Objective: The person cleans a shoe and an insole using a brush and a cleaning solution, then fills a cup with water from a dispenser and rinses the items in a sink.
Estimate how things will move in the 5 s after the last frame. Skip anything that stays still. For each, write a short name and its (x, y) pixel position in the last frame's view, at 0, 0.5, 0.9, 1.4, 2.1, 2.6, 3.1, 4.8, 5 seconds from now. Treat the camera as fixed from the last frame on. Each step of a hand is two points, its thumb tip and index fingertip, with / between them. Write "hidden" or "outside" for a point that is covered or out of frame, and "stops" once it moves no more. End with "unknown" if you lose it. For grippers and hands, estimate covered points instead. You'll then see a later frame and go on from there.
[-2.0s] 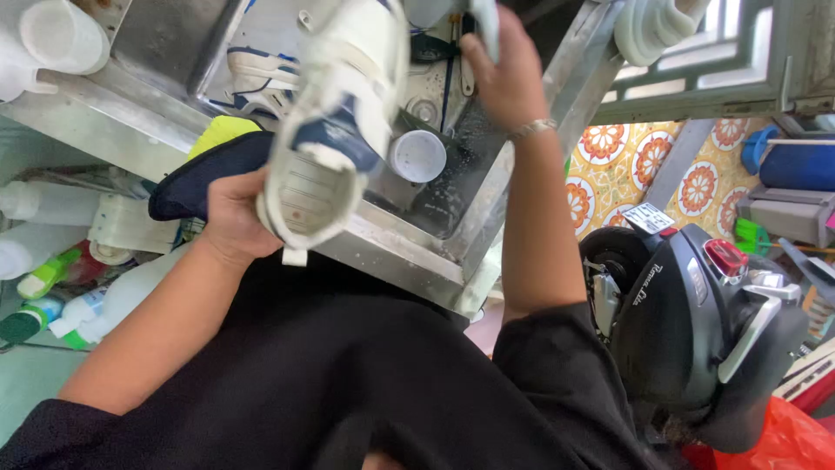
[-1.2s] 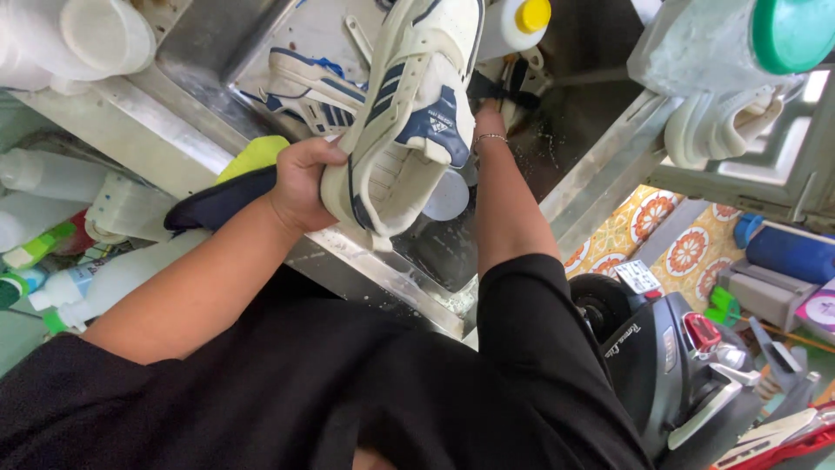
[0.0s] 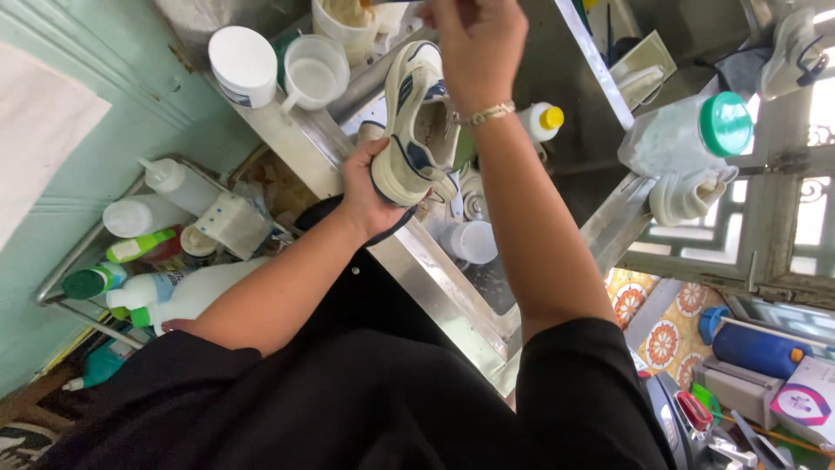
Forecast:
white sneaker with navy stripes: (415, 120) (416, 114) (418, 114) (420, 144) (419, 160) (421, 161) (425, 154) (408, 126) (408, 132)
blue paintbrush with orange bristles: (395, 3) outside (474, 79) (549, 172) (548, 184) (538, 197) (545, 211) hidden hidden
left hand: (382, 138)/(414, 138) (381, 136)/(412, 130) (377, 134)/(408, 128) (382, 139)/(419, 132) (382, 143)/(426, 132) (385, 148)/(427, 138) (385, 147)/(424, 138) (365, 129)/(413, 136) (367, 131)/(412, 141)
right hand: outside outside (462, 14)/(457, 26) (572, 170)/(567, 165) (559, 186)/(563, 181) (551, 201)/(553, 198) (563, 212)/(563, 211) unknown

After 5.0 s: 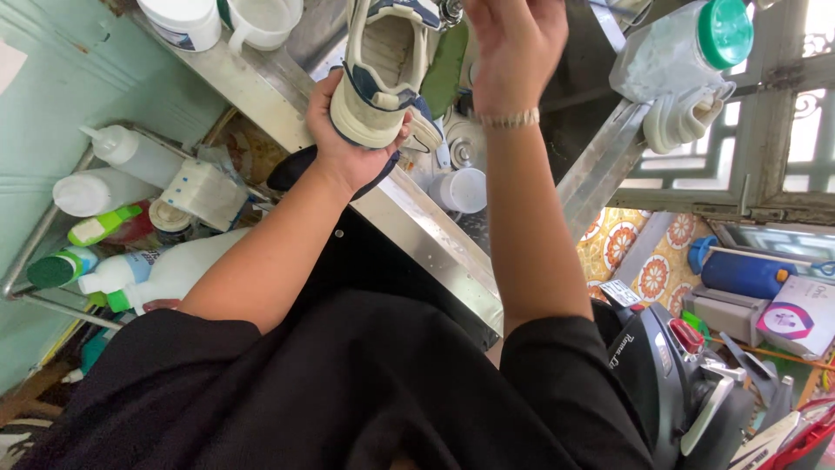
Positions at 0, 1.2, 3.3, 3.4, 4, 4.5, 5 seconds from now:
white sneaker with navy stripes: (381, 68) (388, 83) (388, 66) (388, 71) (390, 89) (390, 91) (392, 96)
blue paintbrush with orange bristles: hidden (510, 74) hidden (545, 12) (508, 132) (507, 139) (517, 145)
left hand: (335, 70)/(387, 78) (345, 73)/(402, 84) (337, 70)/(386, 72) (338, 73)/(382, 69) (342, 81)/(388, 72) stops

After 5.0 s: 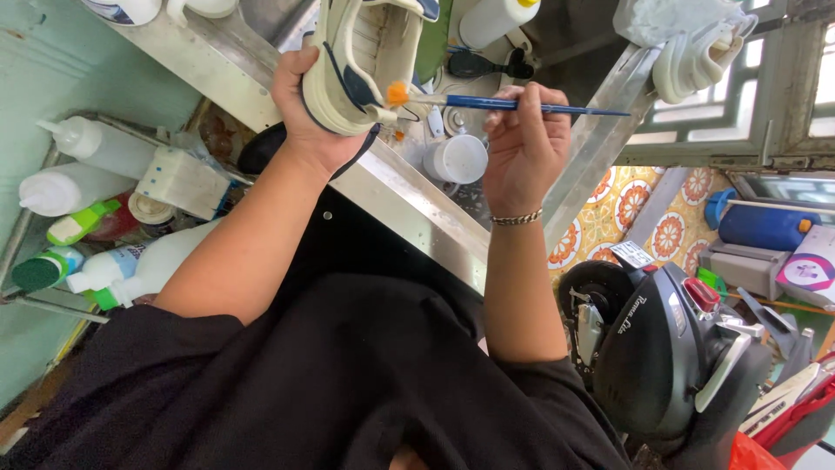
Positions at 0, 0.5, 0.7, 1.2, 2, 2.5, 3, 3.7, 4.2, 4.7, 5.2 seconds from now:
white sneaker with navy stripes: (361, 57) (354, 66) (352, 65) (352, 62) (355, 28) (344, 19) (357, 46) (363, 62) (365, 73) (383, 80) (390, 89)
blue paintbrush with orange bristles: (506, 104) (500, 118) (509, 110) (507, 111) outside hidden hidden (498, 101) (533, 108) (556, 136) (581, 136)
left hand: (306, 48)/(352, 31) (302, 41)/(351, 39) (303, 38)/(362, 45) (305, 36)/(359, 44) (300, 28)/(361, 40) (293, 28)/(351, 30) (300, 41)/(352, 17) (306, 50)/(357, 24) (311, 60)/(359, 28) (327, 90)/(376, 50) (332, 105)/(381, 55)
right hand: (536, 91)/(532, 90) (532, 116)/(533, 110) (539, 115)/(540, 109) (532, 112)/(535, 110) outside unknown

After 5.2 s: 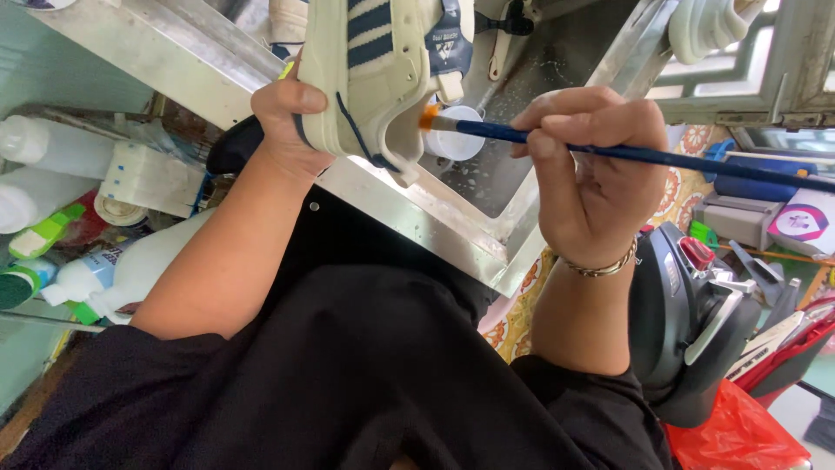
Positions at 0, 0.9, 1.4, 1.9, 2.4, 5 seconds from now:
white sneaker with navy stripes: (378, 78) (318, 16) (309, 92) (313, 95) (308, 93) (300, 90)
blue paintbrush with orange bristles: (613, 151) hidden hidden hidden (592, 30) hidden
left hand: (311, 101)/(366, 36) (394, 132)/(368, 10) (392, 101)/(341, 19) (383, 92)/(366, 48) (380, 91)/(381, 65) (367, 78)/(351, 37)

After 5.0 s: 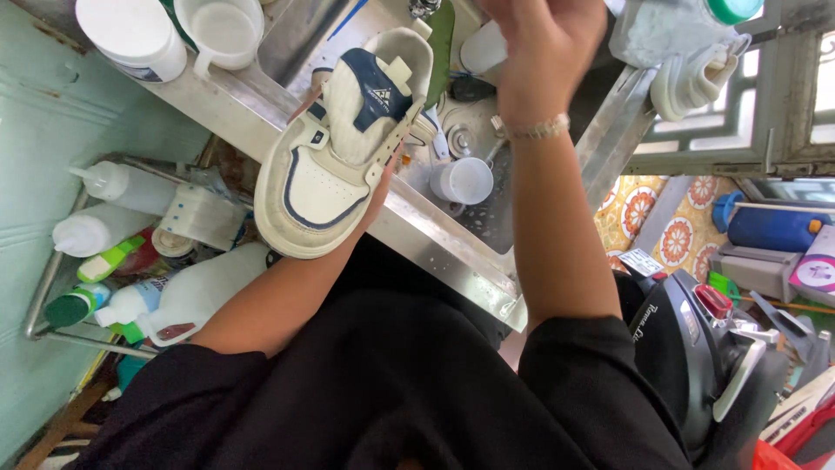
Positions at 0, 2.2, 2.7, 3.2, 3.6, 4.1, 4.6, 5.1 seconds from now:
white sneaker with navy stripes: (342, 141) (389, 91) (404, 110) (402, 90) (400, 93) (403, 93) (424, 101) (435, 61)
blue paintbrush with orange bristles: hidden hidden hidden hidden (552, 95) (548, 104) (577, 142) (603, 134)
left hand: (395, 132)/(383, 102) (438, 153)/(426, 114) (387, 109)/(422, 119) (359, 88)/(412, 100) (353, 85)/(408, 96) (360, 87)/(413, 96) (410, 90)/(437, 100) (429, 44)/(432, 63)

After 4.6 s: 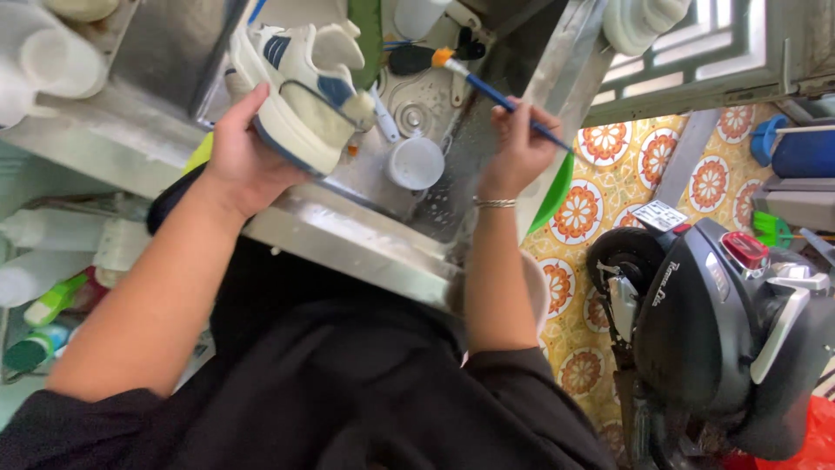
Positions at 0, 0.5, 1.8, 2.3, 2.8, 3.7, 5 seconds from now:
white sneaker with navy stripes: (298, 91) (348, 37) (292, 11) hidden hidden hidden hidden
blue paintbrush with orange bristles: (504, 103) (540, 88) (441, 60) (394, 99) (393, 86) hidden hidden
pale insole with green underside: (367, 34) (367, 34) (368, 45) (279, 142) (235, 178) (236, 187) (265, 208)
scrub brush with light blue handle: (381, 111) (381, 111) (381, 111) (381, 111) (381, 111) (386, 86) (408, 166)
left hand: (263, 84)/(315, 87) (330, 19)/(347, 40) (351, 61)/(349, 43) (293, 183)/(280, 140) (257, 240)/(226, 177) (258, 257)/(242, 192) (295, 298)/(283, 238)
right hand: (526, 106)/(531, 108) (544, 81)/(547, 85) (466, 79)/(470, 54) (385, 137)/(393, 130) (383, 125)/(380, 95) (402, 106)/(408, 96) (415, 168)/(429, 154)

